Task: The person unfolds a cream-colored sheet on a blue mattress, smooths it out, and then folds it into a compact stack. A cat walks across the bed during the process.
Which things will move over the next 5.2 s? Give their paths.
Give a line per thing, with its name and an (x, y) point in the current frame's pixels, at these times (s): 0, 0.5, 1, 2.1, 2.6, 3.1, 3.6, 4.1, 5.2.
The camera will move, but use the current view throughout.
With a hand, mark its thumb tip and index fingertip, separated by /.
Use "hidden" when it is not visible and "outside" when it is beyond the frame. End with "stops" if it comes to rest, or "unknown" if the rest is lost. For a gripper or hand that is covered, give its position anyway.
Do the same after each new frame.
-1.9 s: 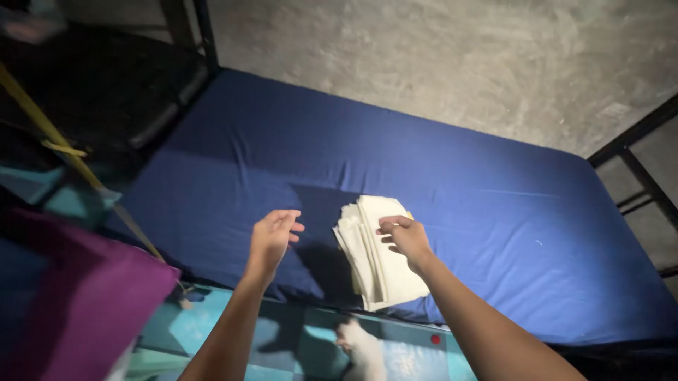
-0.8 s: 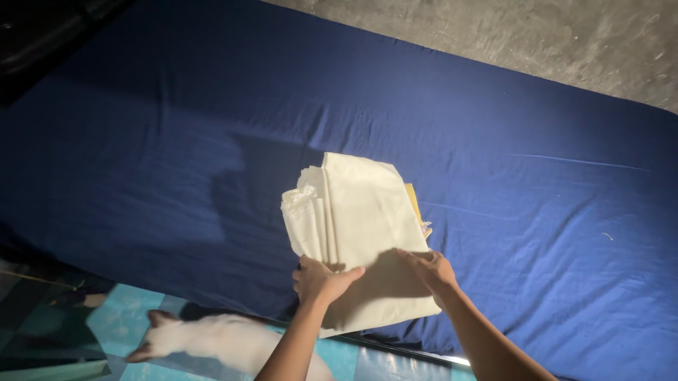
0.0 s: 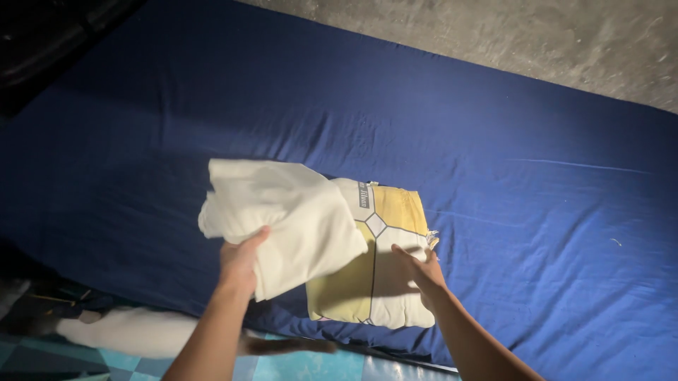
cream-colored sheet: (282, 224) (244, 237) hidden hidden hidden hidden hidden hidden hidden
folded yellow and white patterned linens: (373, 256) (380, 262) (396, 231) (129, 277) outside hidden hidden hidden hidden
left hand: (271, 228)/(266, 224) (275, 255)/(234, 255) (232, 244)/(241, 247) outside/(117, 251) unknown
right hand: (395, 249)/(425, 251) (399, 268)/(418, 275) (415, 227)/(433, 227) (215, 158)/(196, 156) outside unknown

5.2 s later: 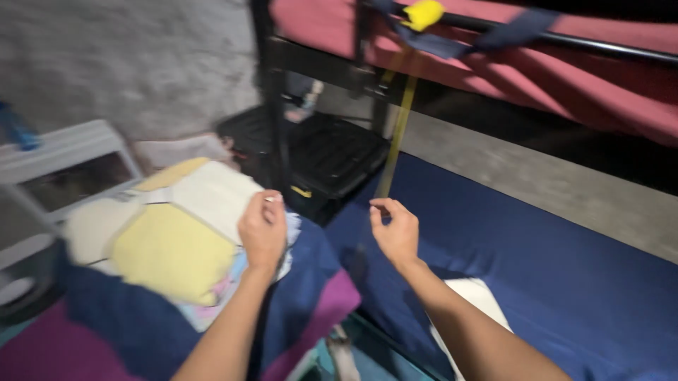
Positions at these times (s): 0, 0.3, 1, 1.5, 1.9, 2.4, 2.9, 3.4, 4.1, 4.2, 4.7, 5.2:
cream-colored sheet: (474, 312) (474, 312) (474, 312) (482, 314) (482, 308) (521, 269) (514, 276) (505, 290) (508, 298) (508, 303) (515, 298) (544, 296)
left hand: (276, 198)/(276, 196) (369, 240)/(369, 244) (406, 286)/(410, 291) (430, 305)/(421, 309) (448, 318)/(434, 322) (463, 253)/(458, 245) (481, 305)/(499, 300) (481, 321)/(483, 315) (482, 346)/(476, 339) (484, 355)/(478, 350) (456, 286)/(451, 280) (464, 260)/(455, 255)
right hand: (375, 207)/(374, 200) (466, 251)/(469, 240) (465, 320)/(483, 309) (455, 342)/(464, 326) (493, 324)/(491, 320) (583, 335)/(591, 332) (545, 326)/(550, 320) (505, 323)/(503, 330) (540, 314)/(535, 332) (523, 322)/(514, 332) (542, 324)/(544, 331) (659, 367)/(670, 371)

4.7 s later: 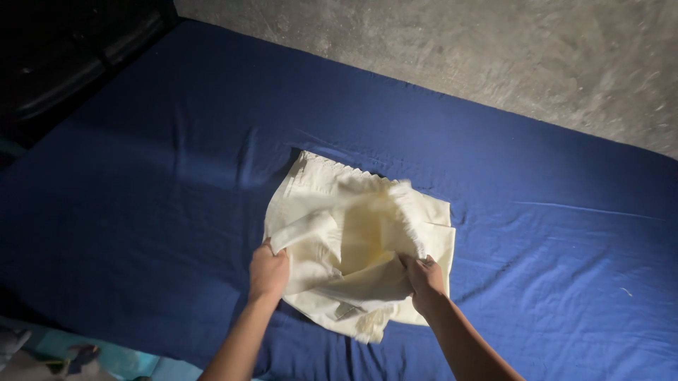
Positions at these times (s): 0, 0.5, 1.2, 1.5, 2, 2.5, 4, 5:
cream-colored sheet: (358, 246) (384, 248) (369, 354) (373, 352) (451, 333) (485, 339) (415, 294) (418, 289)
left hand: (281, 248)/(276, 238) (261, 222)/(250, 214) (429, 370)/(431, 336) (349, 328)/(350, 315) (346, 303)/(363, 290) (364, 258)/(351, 214) (397, 239)/(388, 230) (325, 228)/(315, 220)
right hand: (403, 253)/(406, 255) (531, 283)/(542, 280) (484, 370)/(454, 353) (488, 359)/(475, 336) outside outside/(672, 341) (505, 330)/(526, 291) (500, 271)/(509, 266)

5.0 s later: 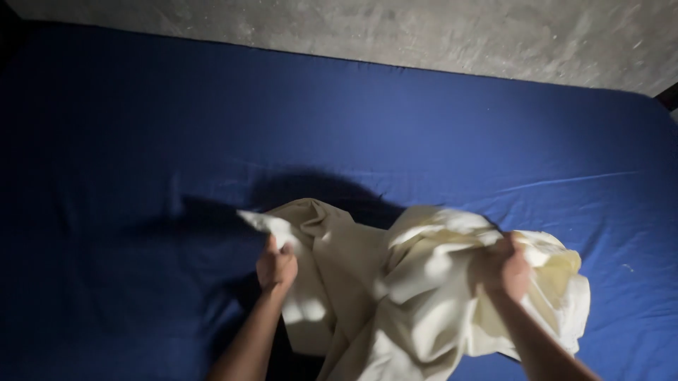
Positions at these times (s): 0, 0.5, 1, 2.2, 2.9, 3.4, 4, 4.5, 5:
cream-colored sheet: (413, 291) (396, 235) (395, 238) (396, 256) (400, 259) (397, 273) (390, 280) (385, 286) (384, 285)
left hand: (288, 244)/(274, 235) (211, 145)/(197, 132) (270, 256)/(280, 236) (321, 267)/(313, 242) (275, 237)/(265, 220) (270, 219)/(288, 228) (297, 209)/(302, 224) (321, 239)/(335, 246) (334, 240)/(338, 242)
right hand: (498, 245)/(506, 235) (529, 244)/(551, 234) (340, 243)/(331, 241) (337, 251)/(322, 245) (323, 262)/(331, 261) (353, 245)/(357, 252) (421, 284)/(414, 297) (392, 242)/(419, 254) (436, 287)/(433, 285)

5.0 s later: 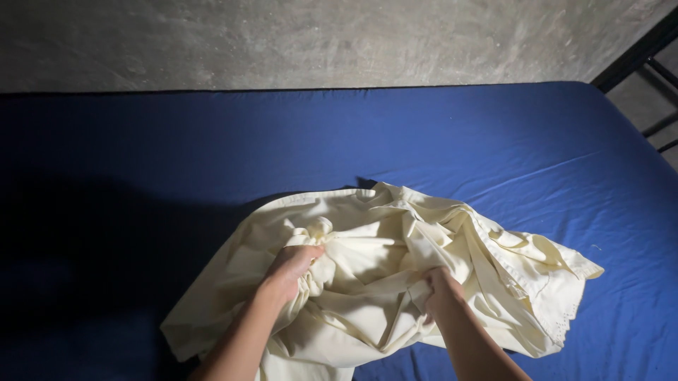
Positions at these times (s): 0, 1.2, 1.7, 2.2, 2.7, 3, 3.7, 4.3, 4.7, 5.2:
cream-colored sheet: (376, 280) (331, 198) (331, 228) (313, 243) (298, 246) (295, 257) (290, 267) (286, 257) (312, 263) (308, 266)
left hand: (323, 249)/(327, 249) (270, 206)/(260, 206) (324, 285)/(320, 277) (288, 317)/(286, 293) (285, 314)/(255, 281) (309, 240)/(288, 216) (281, 242)/(267, 248) (263, 249)/(244, 249) (241, 262)/(217, 237) (327, 232)/(316, 211)
right hand: (422, 273)/(420, 272) (391, 246)/(391, 242) (427, 189)/(389, 188) (412, 203)/(398, 204) (359, 229)/(358, 216) (329, 227)/(327, 218) (405, 211)/(394, 210) (359, 270)/(371, 272) (474, 268)/(476, 262) (440, 253)/(454, 236)

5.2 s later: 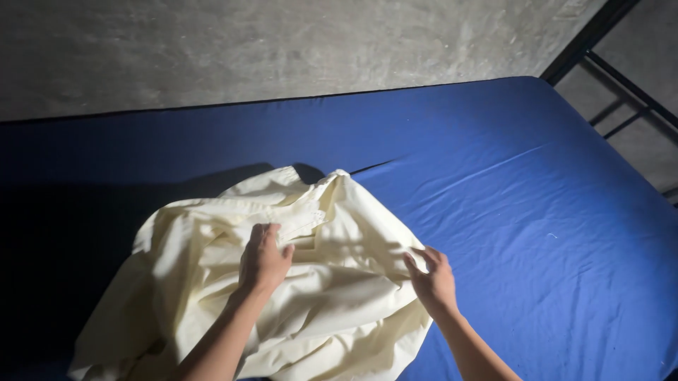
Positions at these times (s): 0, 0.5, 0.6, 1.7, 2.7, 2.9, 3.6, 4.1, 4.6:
cream-colored sheet: (270, 284) (259, 268) (264, 268) (251, 280) (271, 280) (263, 282) (275, 281) (280, 278) (283, 266)
left hand: (289, 246)/(277, 224) (273, 234)/(274, 218) (283, 228)/(282, 223) (300, 227)/(307, 221) (290, 244)/(252, 211) (333, 270)/(322, 249) (214, 255)/(220, 263) (309, 269)/(305, 240) (171, 230)/(177, 253)
right hand: (411, 261)/(424, 242) (403, 321)/(405, 313) (410, 309)/(411, 306) (370, 278)/(372, 279) (433, 281)/(474, 270) (413, 270)/(421, 275) (423, 270)/(426, 263) (334, 299)/(332, 252) (439, 241)/(444, 240)

